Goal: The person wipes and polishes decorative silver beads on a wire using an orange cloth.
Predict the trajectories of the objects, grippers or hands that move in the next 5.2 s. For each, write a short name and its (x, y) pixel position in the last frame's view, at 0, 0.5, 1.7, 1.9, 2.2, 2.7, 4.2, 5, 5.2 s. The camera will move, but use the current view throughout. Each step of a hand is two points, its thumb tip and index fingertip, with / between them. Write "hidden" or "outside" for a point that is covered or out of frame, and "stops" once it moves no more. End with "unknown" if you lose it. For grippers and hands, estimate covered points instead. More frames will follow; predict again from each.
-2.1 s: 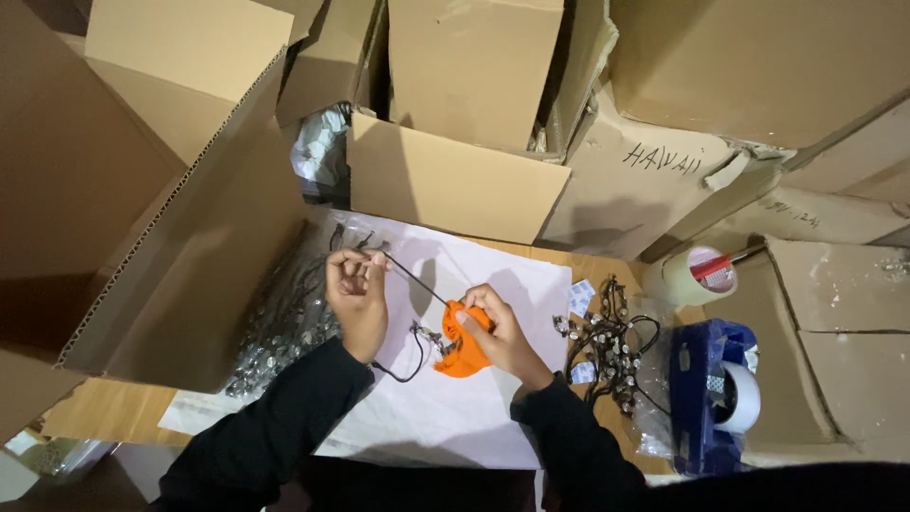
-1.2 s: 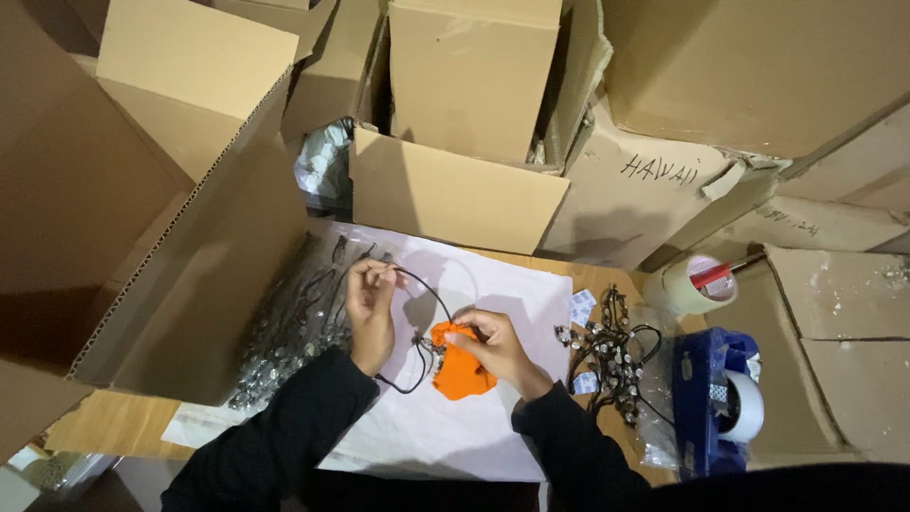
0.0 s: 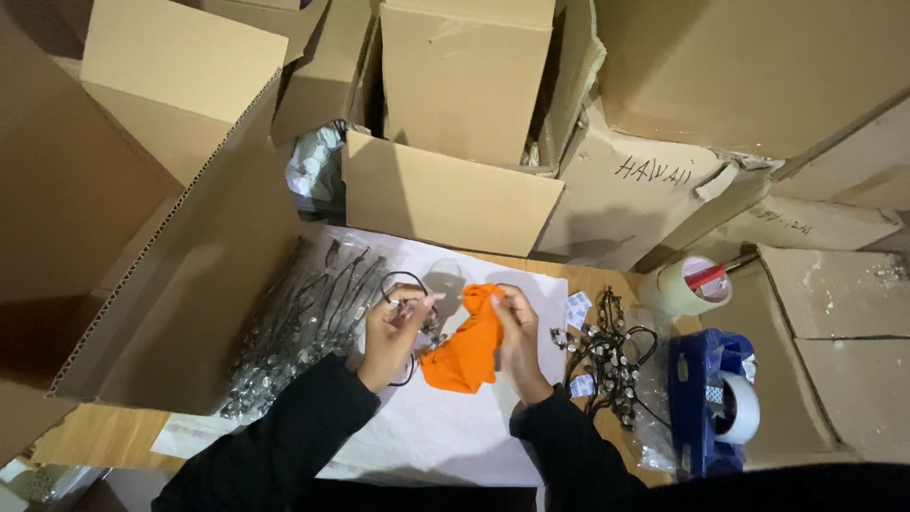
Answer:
orange cloth: (466, 346) (451, 355) (450, 362) (449, 363) (458, 351) (443, 372) (447, 363) stops
black cord with silver beads: (422, 321) (424, 322) (423, 321) (421, 317) (424, 323) (425, 316) (433, 355) (441, 355) (444, 355)
left hand: (430, 299)/(427, 304) (432, 311)/(433, 309) (442, 315)/(443, 315) (432, 307)/(436, 307) (434, 305)/(437, 303) (442, 312)/(443, 311) (445, 341)/(451, 352) (446, 336)/(444, 355) (446, 324)/(437, 352)
right hand: (494, 297)/(489, 293) (442, 334)/(446, 321) (455, 324)/(457, 324) (463, 316)/(460, 316) (487, 304)/(475, 294) (447, 333)/(454, 336) (453, 336)/(439, 316) (457, 327)/(456, 319) (464, 321)/(463, 318)

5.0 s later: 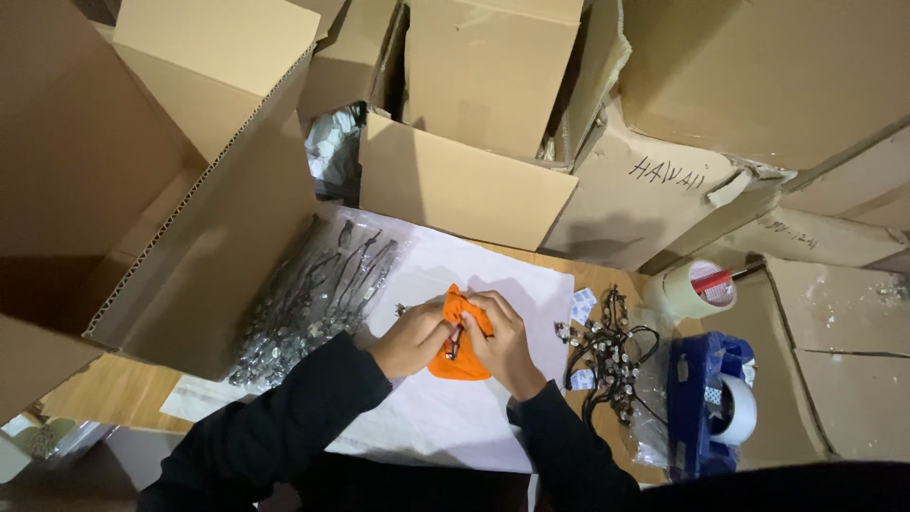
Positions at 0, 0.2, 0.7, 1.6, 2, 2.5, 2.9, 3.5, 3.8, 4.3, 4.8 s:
black cord with silver beads: (449, 336) (453, 335) (433, 317) (450, 306) (447, 301) (447, 311) (439, 309) (442, 317) stops
left hand: (456, 318)/(452, 336) (459, 304)/(448, 331) (405, 271)/(411, 300) (465, 315)/(467, 300) (460, 308)/(460, 304) (451, 299)/(454, 300) (447, 300)/(452, 298) (463, 309)/(457, 301) (464, 312)/(461, 298) (460, 306)/(457, 298) (454, 311)/(446, 305)
right hand: (466, 309)/(466, 301) (474, 304)/(473, 301) (488, 290)/(486, 288) (485, 294)/(481, 292) (489, 293)/(483, 298) (494, 288)/(483, 290) (463, 304)/(459, 290) (473, 307)/(469, 294) (475, 310)/(476, 299) (471, 306)/(468, 293) (467, 306)/(464, 295)

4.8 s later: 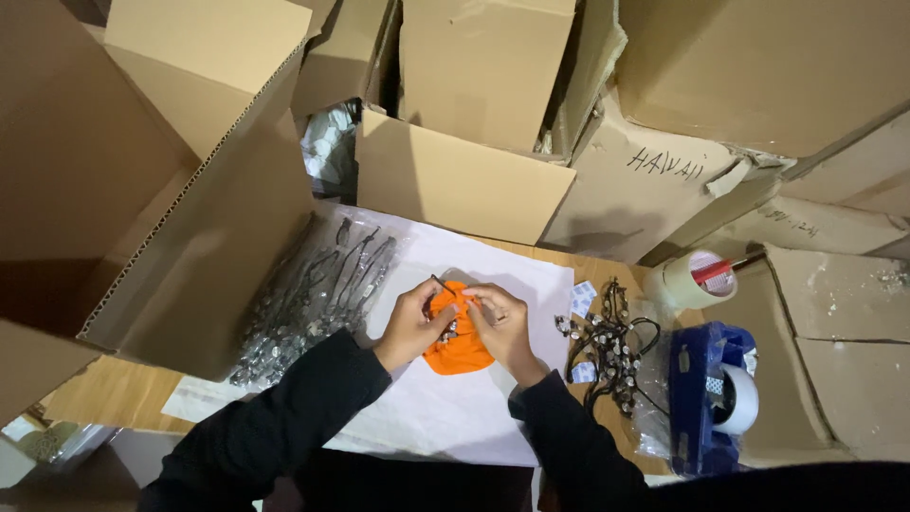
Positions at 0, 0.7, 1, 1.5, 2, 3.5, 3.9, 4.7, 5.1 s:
left hand: (453, 307)/(445, 302) (450, 302)/(455, 302) (447, 301)/(450, 304) (441, 283)/(446, 292) (452, 299)/(451, 297) (450, 301)/(453, 291) (449, 303)/(459, 293) (456, 310)/(467, 292) (453, 298)/(450, 309)
right hand: (466, 303)/(462, 291) (464, 300)/(460, 288) (464, 301)/(459, 293) (455, 312)/(459, 292) (481, 294)/(475, 287) (457, 308)/(455, 297) (459, 307)/(456, 304) (468, 311)/(475, 295) (487, 303)/(477, 299)

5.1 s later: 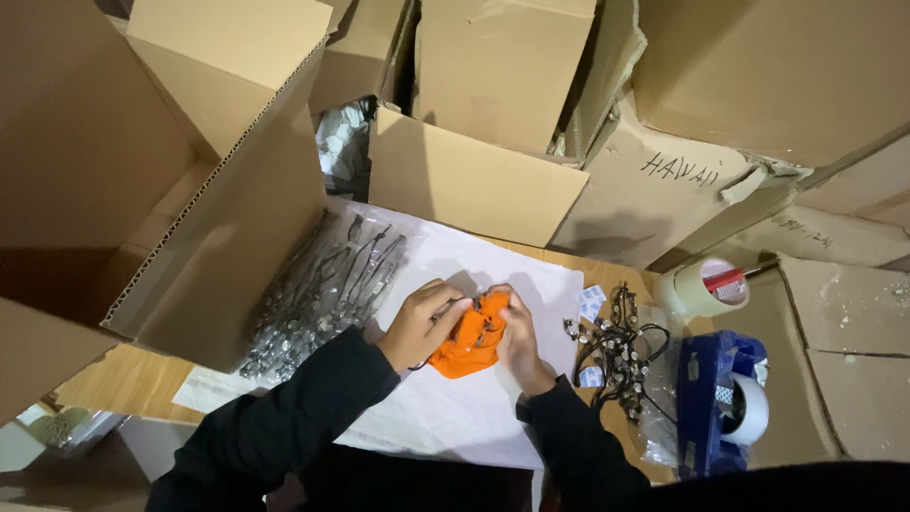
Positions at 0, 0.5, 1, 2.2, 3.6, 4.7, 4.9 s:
black cord with silver beads: (471, 316) (463, 322) (462, 322) (447, 319) (452, 320) stops
left hand: (467, 299)/(463, 309) (462, 295)/(463, 302) (461, 295)/(463, 301) (441, 279)/(448, 287) (453, 284)/(454, 283) (458, 289)/(464, 284) (456, 290)/(462, 285)
right hand: (499, 306)/(489, 301) (470, 321)/(485, 308) (473, 318)/(489, 310) (469, 314)/(476, 303) (474, 314)/(484, 295) (499, 291)/(503, 283) (467, 306)/(476, 289)

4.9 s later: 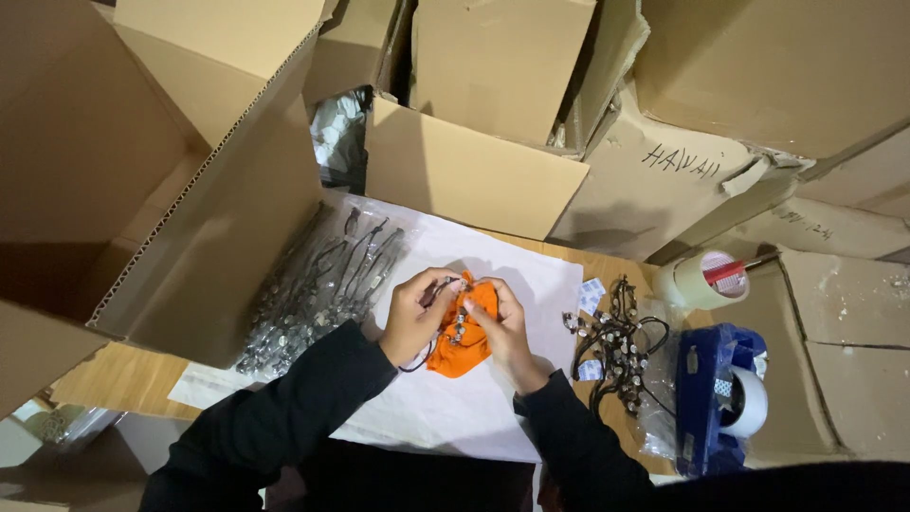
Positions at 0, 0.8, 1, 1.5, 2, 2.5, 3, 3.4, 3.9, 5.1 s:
left hand: (453, 285)/(459, 280) (451, 281)/(455, 278) (456, 288)/(461, 284) (454, 283)/(459, 281) (446, 279)/(452, 277) (448, 280)/(452, 276) (442, 277)/(446, 271) (461, 288)/(453, 266) (464, 302)/(456, 270) (453, 281)/(459, 274)
right hand: (465, 301)/(474, 284) (462, 309)/(474, 293) (465, 315)/(477, 300) (465, 317)/(479, 294) (469, 313)/(481, 291) (463, 322)/(470, 298) (466, 310)/(470, 291) (472, 308)/(479, 286) (476, 304)/(474, 287) (476, 289)/(478, 282)

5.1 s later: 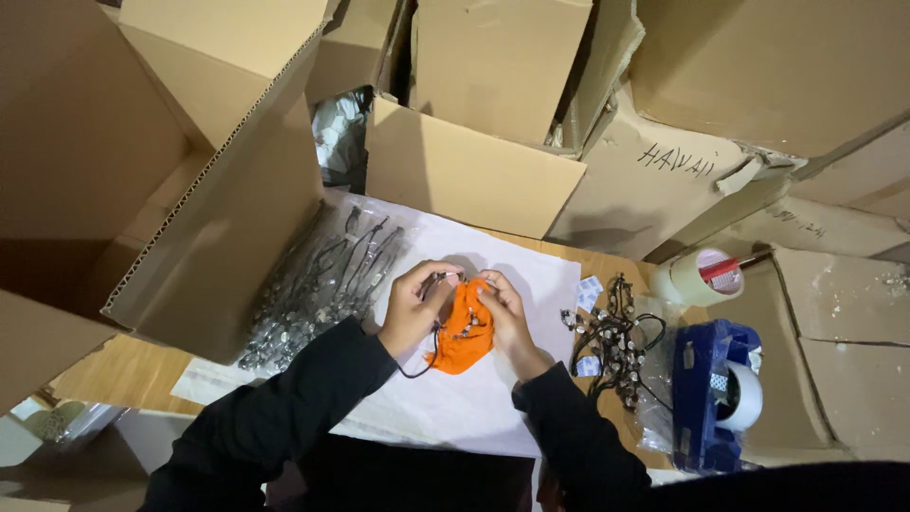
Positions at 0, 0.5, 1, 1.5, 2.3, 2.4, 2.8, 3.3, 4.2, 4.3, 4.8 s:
left hand: (454, 277)/(460, 269) (443, 272)/(451, 267) (442, 271)/(449, 267) (440, 271)/(447, 265) (429, 262)/(433, 251) (426, 261)/(432, 251) (442, 274)/(432, 254) (458, 277)/(462, 273) (470, 293)/(470, 284) (468, 293)/(469, 284) (466, 293)/(462, 283)
right hand: (477, 286)/(478, 279) (483, 287)/(465, 286) (468, 303)/(481, 301) (472, 297)/(478, 296) (464, 296)/(462, 284) (460, 299)/(463, 286) (461, 307)/(472, 296) (461, 305)/(472, 294) (488, 284)/(492, 280) (492, 284)/(495, 280) (497, 282)/(498, 278)

